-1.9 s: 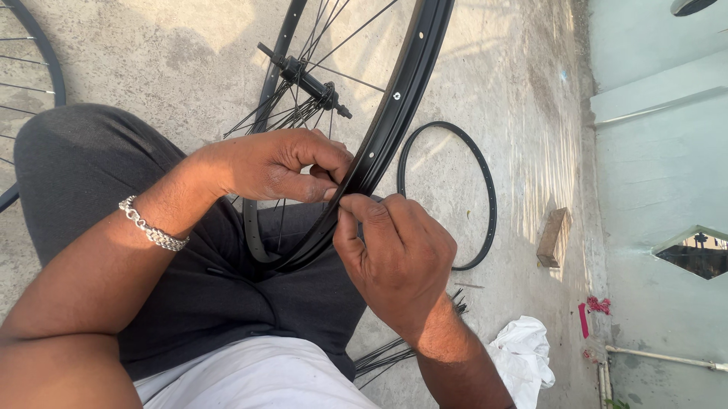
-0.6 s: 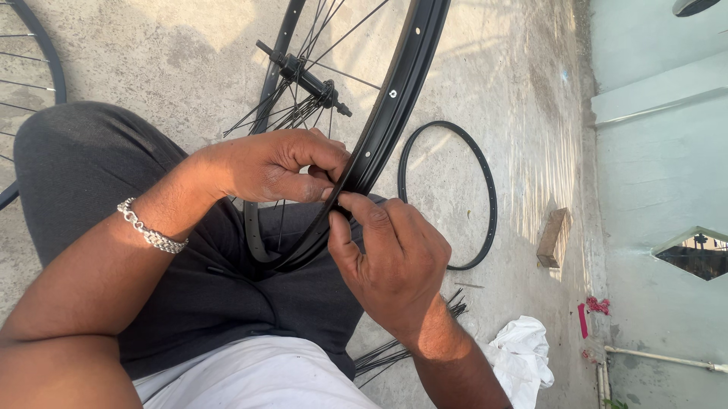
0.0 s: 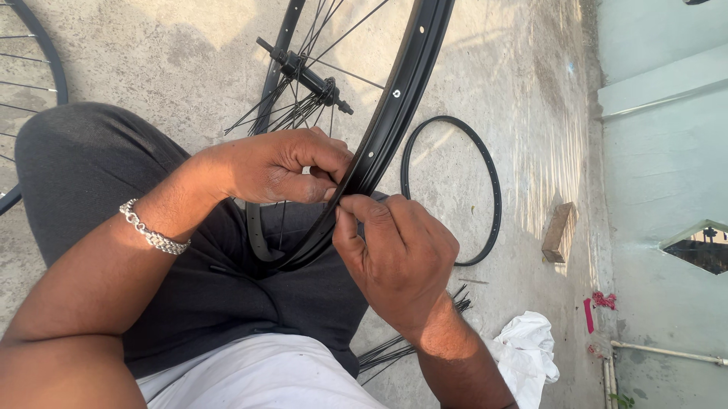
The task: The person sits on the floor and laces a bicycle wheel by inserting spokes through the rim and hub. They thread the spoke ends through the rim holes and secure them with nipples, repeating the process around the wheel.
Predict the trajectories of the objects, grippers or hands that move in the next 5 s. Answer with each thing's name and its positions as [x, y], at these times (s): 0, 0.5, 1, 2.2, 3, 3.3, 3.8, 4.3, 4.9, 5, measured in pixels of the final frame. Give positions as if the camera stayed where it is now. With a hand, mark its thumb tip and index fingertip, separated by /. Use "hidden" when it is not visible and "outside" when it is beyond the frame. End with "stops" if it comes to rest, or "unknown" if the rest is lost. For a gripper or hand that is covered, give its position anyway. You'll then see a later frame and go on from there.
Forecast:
black bicycle wheel, partly laced: [323, 86] [323, 88] [322, 91] [316, 86] [286, 83] [282, 84] [294, 91] [324, 104] [371, 121] [374, 121]
small silver spoke nipple: hidden [339, 202] [339, 204] [337, 202] [347, 192] [348, 193] [370, 200] [422, 229] [477, 217] [480, 216]
small silver spoke nipple: hidden hidden hidden hidden [316, 320] [332, 286] hidden hidden hidden hidden
left hand: [330, 197]/[340, 207] [329, 194]/[338, 206] [328, 201]/[333, 208] [330, 196]/[321, 205] [344, 181]/[336, 196] [340, 194]/[343, 190] [374, 195]/[389, 181] [373, 164]/[369, 162] [342, 252]/[350, 240] [347, 251]/[355, 241]
right hand: [339, 206]/[353, 200] [336, 205]/[353, 201] [335, 209]/[352, 200] [330, 226]/[358, 205] [319, 323]/[309, 313] [332, 291]/[324, 280] [397, 257]/[387, 249] [517, 164]/[498, 161] [566, 168]/[562, 139] [567, 165]/[560, 138]

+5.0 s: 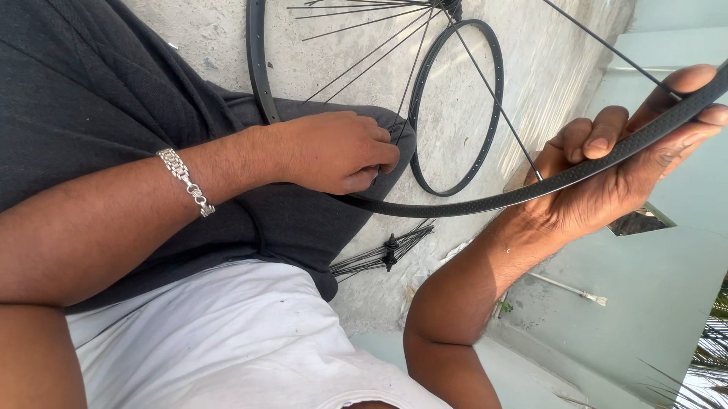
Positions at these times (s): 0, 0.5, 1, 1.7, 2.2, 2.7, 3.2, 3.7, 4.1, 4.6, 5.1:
black bicycle wheel, partly laced: [449, 9] outside [460, 2] [491, 8] [492, 17] [492, 10] outside outside outside stops
small silver spoke nipple: [539, 176] [539, 167] [543, 127] [549, 73] [530, 66] [534, 73] [542, 75] [549, 81] [549, 78] [549, 80] [556, 79]
small silver spoke nipple: hidden hidden hidden [480, 205] [467, 186] [465, 179] hidden hidden hidden hidden hidden
left hand: [369, 178]/[380, 167] [403, 170]/[403, 153] [452, 161]/[449, 175] [459, 137]/[463, 157] [447, 140]/[447, 152] [448, 143]/[452, 155] [451, 146]/[449, 156] [456, 151]/[457, 160] [453, 147]/[452, 160] [452, 148]/[456, 160] [452, 162]/[455, 162]
right hand: [692, 146]/[703, 106] [692, 123]/[673, 100] [702, 48]/[656, 57] [480, 205]/[482, 199] [459, 189]/[478, 191] [456, 181]/[481, 182] [456, 184]/[476, 184] [455, 179]/[473, 183] [458, 185]/[479, 187] [452, 185]/[474, 182] [456, 194]/[474, 190]

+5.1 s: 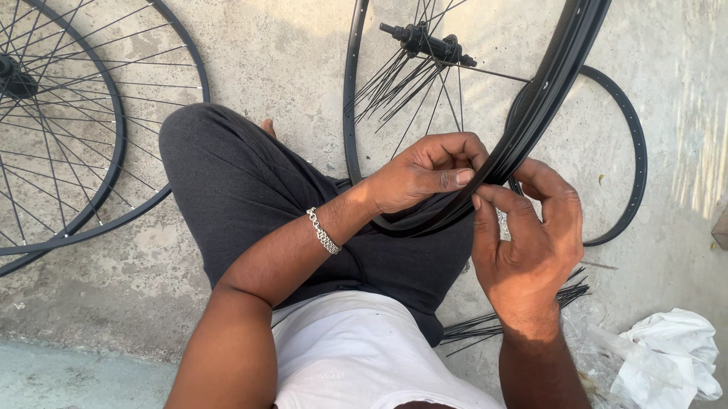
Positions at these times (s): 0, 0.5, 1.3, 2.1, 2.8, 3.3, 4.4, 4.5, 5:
black bicycle wheel, partly laced: [441, 51] [438, 50] [421, 49] [421, 52] [438, 49] [441, 46] [492, 71] [495, 74] [500, 74]
small silver spoke nipple: [544, 85] hidden hidden hidden [543, 85] [535, 84] [476, 86] [479, 90] [475, 95]
small silver spoke nipple: hidden hidden hidden hidden hidden [500, 146] [454, 194] [456, 197] [452, 202]
left hand: [470, 175]/[481, 176] [480, 168]/[494, 185] [468, 163]/[496, 172] [487, 158]/[508, 174] [471, 162]/[487, 178] [471, 158]/[489, 183] [426, 171]/[438, 188] [425, 172]/[437, 192] [422, 172]/[434, 182]
right hand: [477, 200]/[486, 192] [482, 190]/[490, 193] [484, 195]/[492, 200] [479, 196]/[530, 165] [471, 198]/[530, 156] [469, 199]/[525, 156] [473, 207]/[528, 163] [475, 208]/[528, 165] [478, 213]/[534, 172]

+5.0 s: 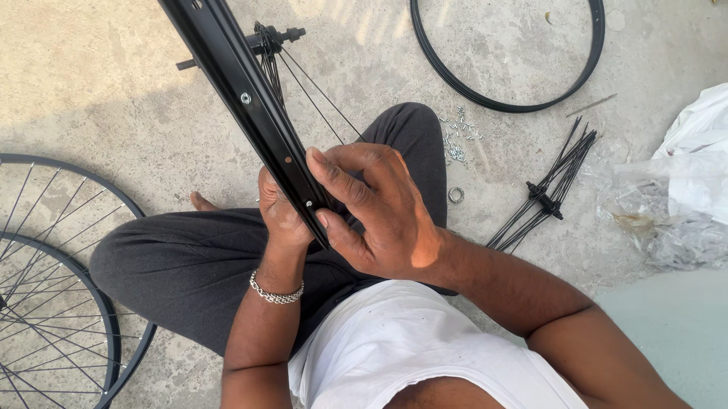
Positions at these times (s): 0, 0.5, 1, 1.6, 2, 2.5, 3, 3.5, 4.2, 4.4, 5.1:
black bicycle wheel, partly laced: [250, 62] [233, 61] [169, 63] [192, 60] [204, 64] [205, 62] [210, 63] [206, 65] [218, 63] [211, 53] [242, 64]
small silver spoke nipple: [246, 98] [335, 29] hidden hidden hidden hidden hidden hidden hidden hidden hidden
left hand: [283, 183]/[308, 181] [293, 167]/[335, 178] [207, 22]/[274, 0] [238, 101]/[224, 97] [259, 129]/[273, 146] [239, 97]/[229, 75] [235, 74]/[229, 62] [242, 111]/[233, 110] [260, 176]/[286, 165] [252, 178]/[283, 179] [153, 183]/[190, 206]
right hand: [317, 211]/[311, 155] [325, 242]/[327, 218] [318, 217]/[311, 213] [317, 220]/[299, 217] [326, 222]/[292, 197] [328, 228]/[285, 218] [326, 228]/[283, 221] [323, 227]/[283, 221] [316, 235]/[302, 235] [310, 239]/[307, 232] [417, 147]/[421, 136]

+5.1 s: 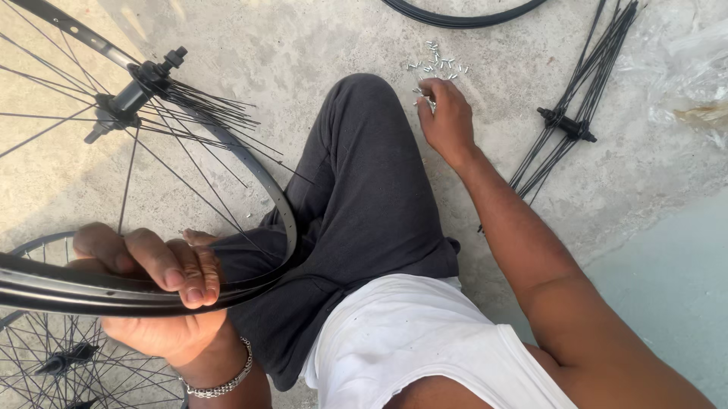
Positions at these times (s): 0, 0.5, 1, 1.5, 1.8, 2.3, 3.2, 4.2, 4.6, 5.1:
black bicycle wheel, partly laced: [136, 100] outside [7, 151] [61, 177] [67, 190] [60, 184] [36, 251] [42, 246] [60, 215] [67, 209]
small silver spoke nipple: hidden hidden hidden [455, 92] [472, 74] [416, 75] [150, 272] hidden hidden hidden
left hand: [82, 267]/[131, 276] [89, 230]/[114, 241] [96, 229]/[114, 207] [107, 238]/[142, 250] [124, 245]/[149, 247] [105, 255]/[123, 219] [98, 260]/[136, 257] [102, 270]/[152, 256] [112, 248]/[158, 242] [94, 198]/[146, 186]
right hand: [420, 99]/[422, 84] [439, 100]/[439, 99] [443, 95]/[443, 96] [460, 91]/[457, 86] [480, 64]/[474, 67] [419, 75]/[415, 69] [162, 275]/[152, 274] [146, 277]/[102, 211] [157, 246]/[160, 178] [121, 205]/[160, 195]

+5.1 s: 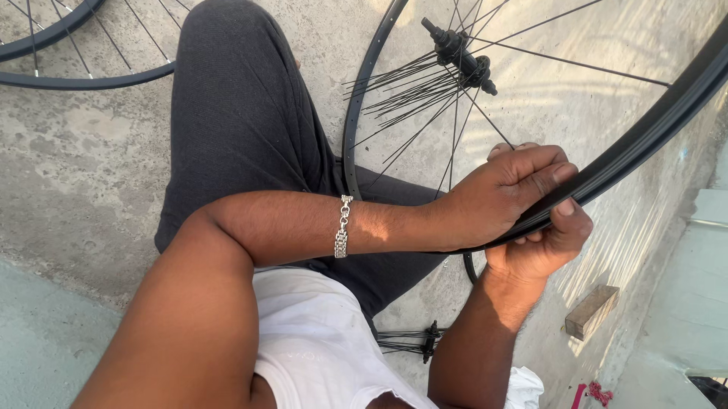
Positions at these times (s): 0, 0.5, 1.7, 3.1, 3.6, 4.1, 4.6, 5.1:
black bicycle wheel, partly laced: [469, 66] [480, 76] [492, 89] [486, 107] [486, 110] [483, 109] [476, 105] [464, 105]
small silver spoke nipple: hidden hidden [564, 275] [566, 293] [569, 299] [570, 295] stops
left hand: [565, 175]/[563, 204] [562, 197]/[574, 202] [533, 263]/[535, 248] [557, 281]/[553, 278] [555, 280]/[551, 279] [560, 278]/[550, 279] [555, 278]/[560, 270] [559, 280]/[551, 263]
right hand: [566, 197]/[531, 192] [577, 204]/[548, 185] [554, 296]/[549, 272] [558, 286]/[593, 311] [566, 300]/[592, 317] [563, 290]/[591, 314] [563, 293]/[591, 314] [564, 298]/[594, 313]

